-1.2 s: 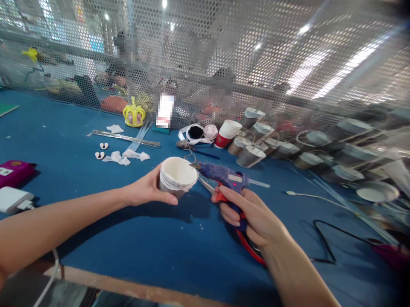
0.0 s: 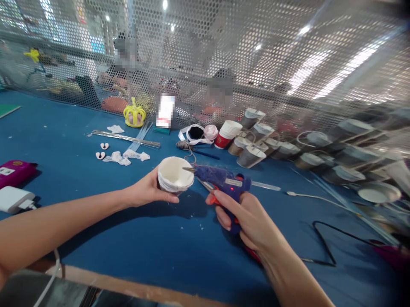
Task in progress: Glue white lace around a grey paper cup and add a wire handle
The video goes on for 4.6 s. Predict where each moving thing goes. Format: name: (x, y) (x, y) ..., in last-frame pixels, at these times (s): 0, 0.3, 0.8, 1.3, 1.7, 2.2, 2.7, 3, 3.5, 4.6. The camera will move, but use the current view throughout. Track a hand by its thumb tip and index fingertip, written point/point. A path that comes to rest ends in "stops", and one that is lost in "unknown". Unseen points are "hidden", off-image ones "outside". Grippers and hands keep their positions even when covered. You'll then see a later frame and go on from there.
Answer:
blue hot glue gun: (227, 184) (241, 183) (230, 184) (244, 184) (249, 184) (247, 183) (228, 180) (227, 180) (237, 182) (240, 182)
right hand: (213, 189)/(208, 200) (226, 186)/(216, 191) (214, 187)/(210, 197) (226, 187)/(221, 196) (226, 187)/(232, 205) (225, 189)/(231, 207) (221, 184)/(216, 189) (217, 186)/(213, 192) (222, 187)/(218, 199) (225, 188)/(220, 198)

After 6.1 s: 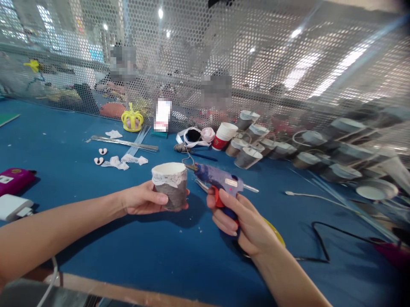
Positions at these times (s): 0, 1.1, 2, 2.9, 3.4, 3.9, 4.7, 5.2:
grey paper cup with white lace trim: (170, 186) (173, 192) (169, 180) (173, 180) (172, 179) (169, 172) stops
blue hot glue gun: (223, 183) (218, 184) (225, 180) (232, 184) (239, 182) (238, 185) (234, 188) (233, 188)
left hand: (167, 202)/(185, 185) (169, 217)/(189, 192) (175, 202)/(182, 177) (177, 207)/(178, 170) (177, 205)/(178, 170) (175, 191)/(166, 164) (173, 191)/(163, 164) (171, 188)/(161, 162)
right hand: (217, 190)/(211, 199) (211, 187)/(207, 191) (215, 185)/(207, 191) (215, 190)/(216, 204) (226, 188)/(217, 197) (216, 190)/(224, 208) (214, 193)/(230, 218) (216, 200)/(217, 207)

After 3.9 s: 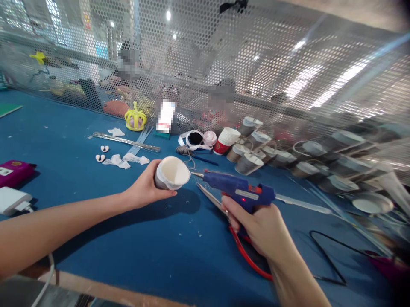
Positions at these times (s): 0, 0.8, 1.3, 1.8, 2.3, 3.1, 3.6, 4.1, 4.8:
blue hot glue gun: (242, 192) (237, 194) (236, 194) (228, 187) (211, 189) (221, 191) (225, 185) (210, 189) (221, 190)
right hand: (219, 195)/(227, 214) (217, 198)/(232, 224) (218, 205)/(218, 212) (218, 190)/(211, 197) (210, 191)/(204, 195) (205, 195)/(206, 209) (216, 188)/(210, 195) (208, 191)/(202, 196) (205, 193)/(205, 208)

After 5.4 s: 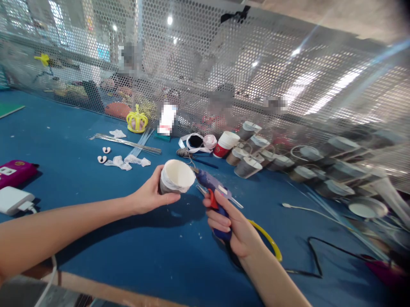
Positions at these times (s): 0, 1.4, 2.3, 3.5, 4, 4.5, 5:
grey paper cup with white lace trim: (177, 177) (175, 181) (176, 181) (178, 189) (178, 188) (176, 184) (175, 180)
blue hot glue gun: (214, 189) (220, 190) (225, 193) (228, 198) stops
left hand: (180, 196)/(174, 168) (182, 203)/(173, 171) (177, 197)/(173, 170) (181, 214)/(177, 181) (181, 212)/(177, 181) (180, 208)/(175, 177) (179, 203)/(173, 173)
right hand: (215, 192)/(207, 197) (208, 193)/(202, 205) (208, 197)/(211, 213) (212, 204)/(224, 226) (213, 201)/(224, 222) stops

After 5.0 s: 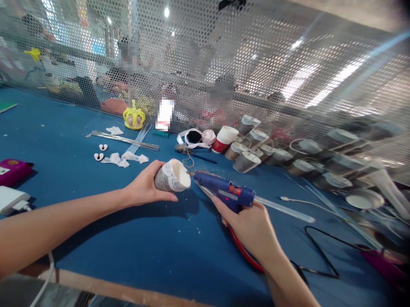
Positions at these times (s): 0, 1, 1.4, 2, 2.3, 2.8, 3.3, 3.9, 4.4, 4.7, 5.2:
grey paper cup with white lace trim: (172, 176) (171, 175) (175, 186) (174, 188) (173, 183) (175, 179) (175, 177) (178, 180) (179, 186) stops
blue hot glue gun: (226, 191) (232, 190) (233, 190) (236, 191) (234, 194) (239, 187) (229, 187) (231, 185) (228, 187) (227, 186) (222, 185)
left hand: (176, 198)/(170, 169) (173, 198)/(171, 168) (173, 209)/(179, 177) (172, 207)/(178, 178) (173, 204)/(177, 175) (173, 202)/(177, 168) (173, 201)/(178, 165) (174, 205)/(179, 166) (174, 211)/(181, 172) stops
right hand: (212, 195)/(222, 213) (214, 194)/(220, 214) (217, 195)/(217, 205) (220, 198)/(223, 209) (219, 202)/(226, 215) (225, 194)/(224, 207) (221, 197)/(217, 200) (223, 193)/(217, 195) (218, 195)/(215, 203) (218, 195)/(215, 199) (216, 192)/(210, 193)

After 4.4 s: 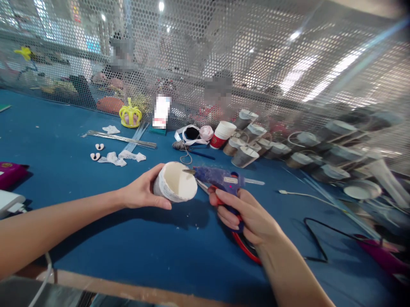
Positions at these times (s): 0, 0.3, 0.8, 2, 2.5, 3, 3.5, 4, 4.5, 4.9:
grey paper cup with white lace trim: (176, 182) (176, 183) (177, 185) (175, 183) (171, 178) (169, 174) stops
left hand: (171, 208)/(178, 169) (171, 209)/(178, 169) (172, 211)/(179, 170) (172, 208)/(178, 170) (172, 201)/(173, 167) (173, 194)/(168, 162) stops
right hand: (214, 190)/(212, 198) (215, 190)/(212, 195) (212, 187)/(207, 189) (211, 189)/(210, 201) (215, 187)/(214, 200) (209, 192)/(212, 206) (216, 185)/(213, 197) (211, 188)/(209, 200) (209, 189)/(208, 204) (210, 186)/(208, 200)

